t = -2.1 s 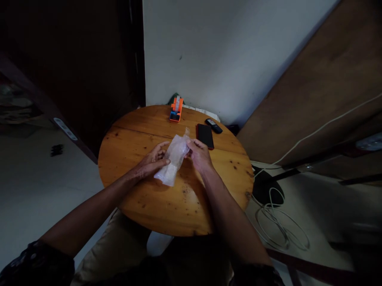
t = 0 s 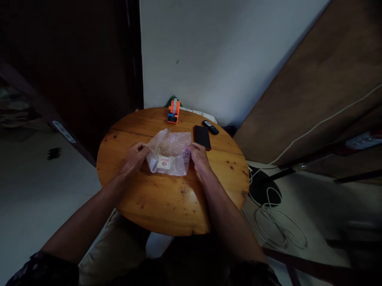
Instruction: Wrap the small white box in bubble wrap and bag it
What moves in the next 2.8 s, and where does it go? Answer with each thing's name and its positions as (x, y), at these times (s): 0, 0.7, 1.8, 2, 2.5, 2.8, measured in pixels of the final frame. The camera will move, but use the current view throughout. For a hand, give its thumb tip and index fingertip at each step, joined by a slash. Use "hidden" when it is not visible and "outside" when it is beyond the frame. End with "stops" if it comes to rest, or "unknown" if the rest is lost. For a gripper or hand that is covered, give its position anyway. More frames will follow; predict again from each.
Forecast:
bubble wrap sheet: (169, 153) (168, 152) (167, 152) (166, 153) (168, 154) (160, 162)
left hand: (150, 148)/(147, 151) (148, 147)/(145, 144) (152, 138)/(154, 133) (155, 141)/(159, 137) (151, 172)/(157, 174) unknown
right hand: (187, 145)/(189, 151) (187, 146)/(187, 148) (187, 146)/(185, 141) (187, 147)/(185, 141) (187, 150)/(184, 146) (186, 150)/(184, 148)

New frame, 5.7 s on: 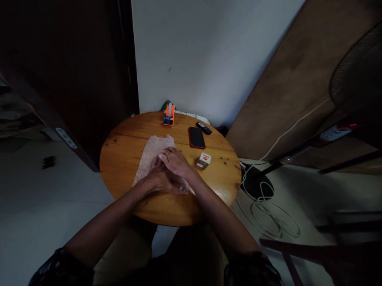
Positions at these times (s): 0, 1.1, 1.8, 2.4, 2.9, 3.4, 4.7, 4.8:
small white box with red logo: (204, 160) (204, 160) (204, 160) (204, 160) (176, 154) (172, 155) (165, 158) (165, 159)
left hand: (181, 187)/(181, 164) (177, 195)/(178, 174) (178, 181)/(177, 158) (180, 185)/(178, 162) (181, 184)/(180, 160) unknown
right hand: (160, 155)/(159, 157) (177, 153)/(175, 150) (179, 153)/(176, 150) (201, 164)/(203, 153) (173, 151)/(176, 151) (169, 158)/(170, 151) (167, 167)/(166, 151) (168, 167)/(166, 152)

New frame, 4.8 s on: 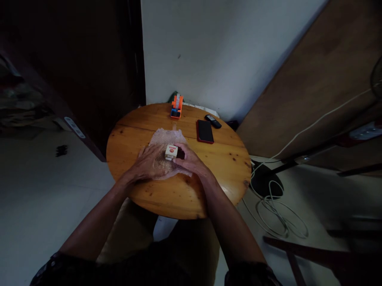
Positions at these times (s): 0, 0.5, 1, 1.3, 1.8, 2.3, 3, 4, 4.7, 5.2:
bubble wrap sheet: (168, 155) (168, 154) (177, 147) (176, 146) (174, 149) (173, 149) (169, 148) (169, 146) (177, 145) (176, 146)
left hand: (165, 169)/(164, 145) (158, 180)/(163, 169) (168, 146)/(167, 147) (169, 146)/(168, 147) (168, 151)/(167, 148) (171, 151)/(170, 148) (159, 149)/(161, 142) (152, 154)/(151, 150) (173, 154)/(175, 153) (171, 158)/(174, 155)
right hand: (173, 160)/(172, 145) (176, 149)/(173, 144) (185, 146)/(183, 140) (183, 148)/(184, 145) (181, 150)/(181, 148) (183, 148)/(179, 144) (169, 159)/(166, 153) (168, 157)/(165, 155) (174, 159)/(169, 147) (183, 152)/(176, 144)

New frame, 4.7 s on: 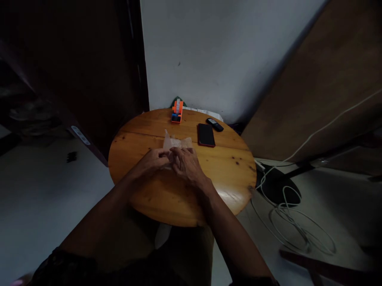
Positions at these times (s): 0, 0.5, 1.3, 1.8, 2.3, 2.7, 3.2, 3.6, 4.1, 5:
right hand: (173, 164)/(168, 152) (182, 157)/(175, 148) (186, 160)/(193, 149) (177, 152)/(183, 143) (174, 150)/(178, 145) (174, 151)/(177, 145) (172, 160)/(171, 146) (172, 165)/(169, 144) (179, 149)/(175, 142) (172, 140)/(176, 143)

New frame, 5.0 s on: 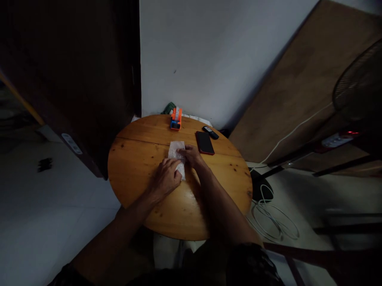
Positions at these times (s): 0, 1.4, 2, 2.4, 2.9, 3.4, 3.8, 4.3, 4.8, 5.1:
bubble wrap sheet: (177, 158) (174, 173) (177, 173) (178, 172) (177, 171) (178, 174) (177, 172) (177, 173) (175, 171) (173, 170)
left hand: (176, 171)/(183, 162) (170, 176)/(175, 166) (173, 173)/(176, 166) (179, 176)/(180, 164) (180, 169)/(179, 162) (180, 172)/(178, 165) (180, 170)/(177, 161) (180, 169)/(177, 158) (176, 164)/(175, 158) (175, 167)/(172, 155)
right hand: (175, 149)/(179, 151) (181, 182)/(175, 174) (182, 174)/(179, 171) (180, 166)/(181, 166) (181, 168)/(179, 164) (179, 164)/(179, 167) (180, 162)/(177, 166) (177, 161)/(176, 163) (177, 161)/(173, 162) (177, 160)/(174, 161)

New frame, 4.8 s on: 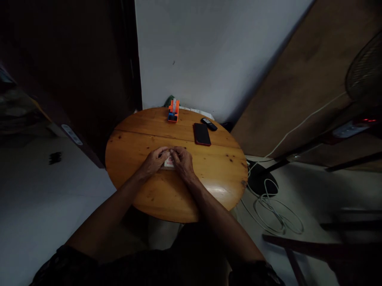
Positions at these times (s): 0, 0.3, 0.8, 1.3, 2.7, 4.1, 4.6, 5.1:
right hand: (170, 151)/(167, 152) (171, 150)/(168, 151) (173, 153)/(168, 154) (172, 157)/(167, 156) (178, 157)/(174, 153) (171, 168)/(171, 145) (175, 165)/(172, 146) (180, 162)/(176, 147)

